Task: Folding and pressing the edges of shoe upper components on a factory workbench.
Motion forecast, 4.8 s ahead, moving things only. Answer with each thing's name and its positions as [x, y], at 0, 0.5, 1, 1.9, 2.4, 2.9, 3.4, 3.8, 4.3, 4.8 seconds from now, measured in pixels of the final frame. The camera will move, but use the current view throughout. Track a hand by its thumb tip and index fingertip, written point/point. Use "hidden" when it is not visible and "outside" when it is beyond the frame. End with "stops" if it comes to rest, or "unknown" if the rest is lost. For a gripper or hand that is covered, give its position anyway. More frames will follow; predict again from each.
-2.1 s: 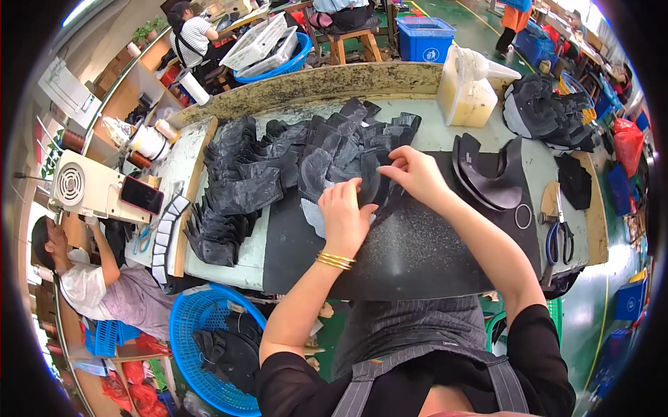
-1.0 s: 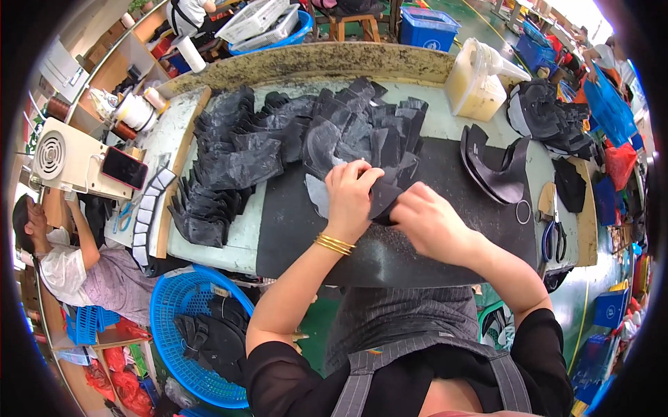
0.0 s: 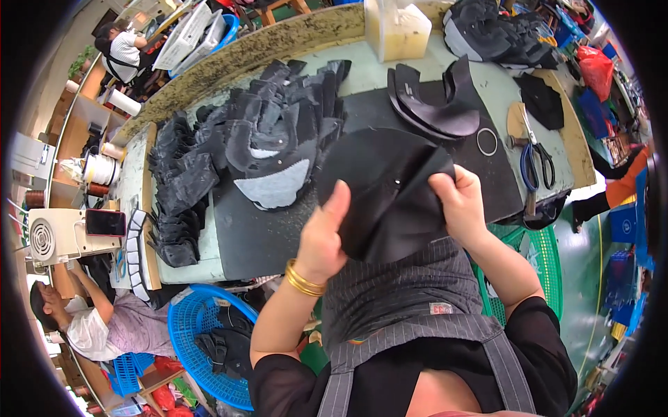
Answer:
black U-shaped shoe upper piece: [388, 193] [388, 239] [390, 251] [394, 234] [392, 237] [392, 226] [391, 218] [388, 221] stops
left hand: [362, 202]/[376, 175] [391, 291]/[396, 260] [360, 250]/[371, 239] [372, 239]/[384, 224] [366, 264]/[381, 230] [389, 265]/[393, 238] [397, 255]/[410, 225] [407, 246]/[413, 226] [419, 251]/[415, 230] [440, 239]/[437, 214]
right hand: [419, 177]/[422, 188] [409, 255]/[401, 241] [410, 252]/[398, 237] [429, 239]/[406, 222] [433, 244]/[404, 219] [448, 240]/[440, 222] [453, 229]/[444, 219] [440, 238]/[433, 225] [448, 231]/[432, 221] [460, 206]/[438, 189]

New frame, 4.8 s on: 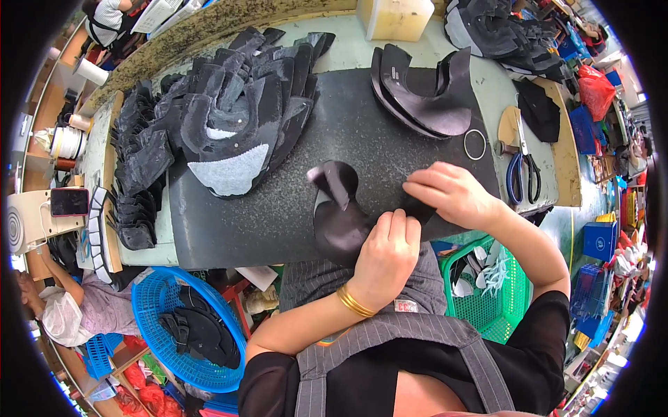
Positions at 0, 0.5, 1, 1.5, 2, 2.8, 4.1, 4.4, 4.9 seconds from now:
black U-shaped shoe upper piece: [350, 221] [352, 232] [350, 238] [344, 198] [343, 203] [340, 211] [341, 223] [374, 210] [358, 220]
left hand: [406, 242]/[406, 215] [404, 241]/[410, 210] [403, 237]/[404, 205] [392, 245]/[401, 217] [395, 239]/[402, 219] [387, 249]/[397, 229] [345, 218]/[321, 188] [358, 214]/[316, 171] [325, 230]/[329, 215]
right hand: [432, 208]/[410, 188] [429, 208]/[418, 191] [424, 203]/[407, 181] [430, 231]/[416, 211] [430, 240]/[421, 219] [428, 244]/[417, 220] [336, 247]/[368, 201] [344, 256]/[361, 216] [375, 234]/[370, 220]

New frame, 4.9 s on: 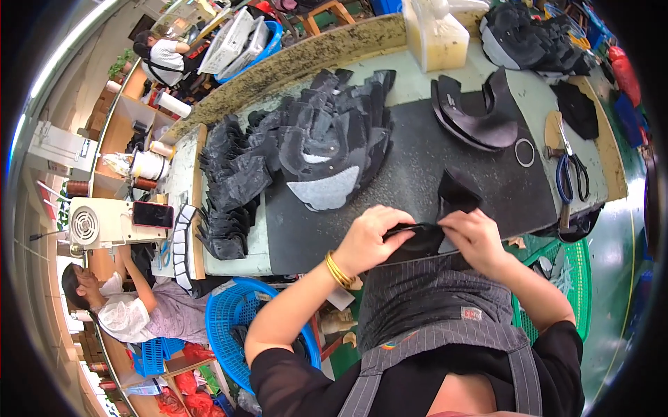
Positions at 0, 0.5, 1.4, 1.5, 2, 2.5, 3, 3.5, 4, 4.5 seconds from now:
black U-shaped shoe upper piece: [433, 227] [441, 220] [448, 227] [449, 228] [445, 233] [452, 226] [447, 220] [455, 227] [438, 220] [437, 204]
left hand: [406, 237]/[409, 223] [400, 236]/[408, 228] [395, 250]/[403, 244] [394, 250]/[400, 244] [379, 254]/[387, 245] [378, 253]/[388, 242] [410, 271]/[401, 243] [423, 270]/[427, 247] [405, 236]/[406, 230] [427, 237]/[429, 214]
right hand: [447, 240]/[443, 227] [449, 255]/[434, 227] [444, 267]/[425, 243] [444, 266]/[422, 246] [434, 269]/[417, 250] [420, 270]/[404, 236] [449, 262]/[432, 240] [450, 277]/[438, 247] [458, 212]/[455, 204] [448, 212]/[438, 193]

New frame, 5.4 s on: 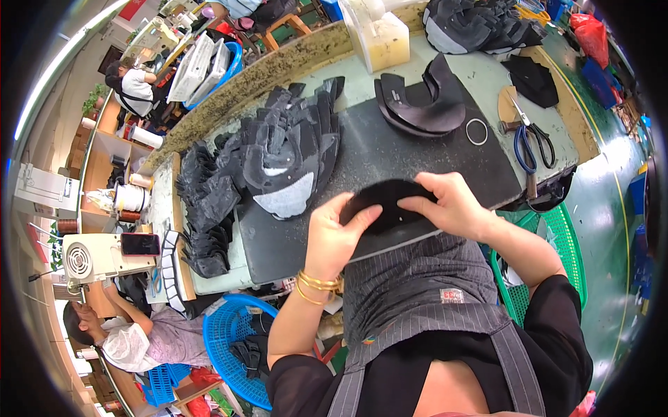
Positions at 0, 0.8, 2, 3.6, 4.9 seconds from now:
black U-shaped shoe upper piece: [388, 206] [410, 164] [425, 111] stops
black U-shaped shoe upper piece: [282, 181] [282, 181] [282, 181] [207, 241] [369, 256]
left hand: [381, 206]/[374, 198] [414, 218]/[424, 200] [353, 175]/[345, 156] [228, 217]/[224, 219] [370, 262]/[359, 210]
right hand: [399, 203]/[420, 197] [450, 198]/[436, 180] [444, 153]/[435, 123] [311, 218]/[300, 198] [411, 255]/[386, 243]

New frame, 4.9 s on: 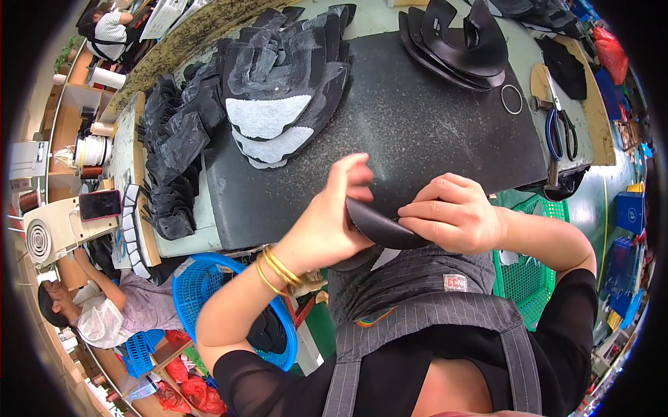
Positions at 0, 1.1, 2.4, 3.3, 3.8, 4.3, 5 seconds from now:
black U-shaped shoe upper piece: [381, 229] [382, 185] [388, 173] [378, 166] [382, 166] [380, 173] [383, 180]
left hand: [378, 235]/[369, 166] [364, 199]/[380, 187] [373, 220]/[379, 194] [411, 211]/[417, 188] [407, 212]/[415, 187] [421, 221]/[419, 199] [440, 200]/[443, 175]
right hand: [429, 231]/[405, 214] [431, 213]/[412, 188] [450, 198]/[440, 179] [452, 203]/[433, 185] [453, 200]/[438, 183] [456, 195]/[440, 181] [476, 173]/[453, 158]

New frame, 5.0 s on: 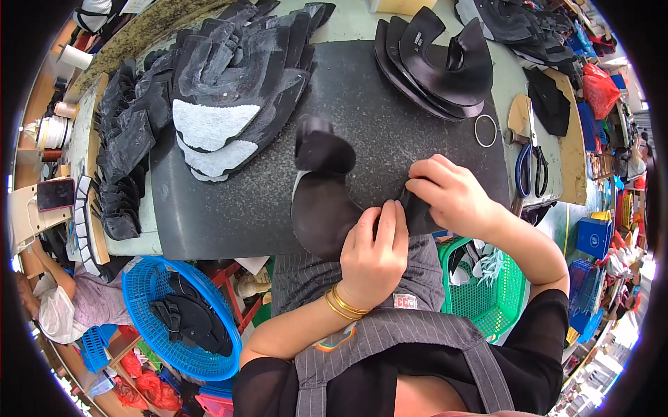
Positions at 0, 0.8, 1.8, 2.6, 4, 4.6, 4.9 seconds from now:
black U-shaped shoe upper piece: [329, 208] [326, 207] [321, 184] [323, 193] [316, 195] [320, 202] [321, 201]
left hand: [389, 231]/[396, 206] [389, 227]/[393, 200] [375, 227]/[383, 208] [388, 235]/[392, 207] [379, 219]/[383, 204] [376, 239]/[382, 219] [374, 241]/[384, 221]
right hand: [433, 205]/[409, 188] [423, 209]/[406, 184] [416, 217]/[406, 201] [408, 201]/[399, 191] [410, 226]/[402, 203] [416, 236]/[405, 210] [417, 238]/[406, 212]

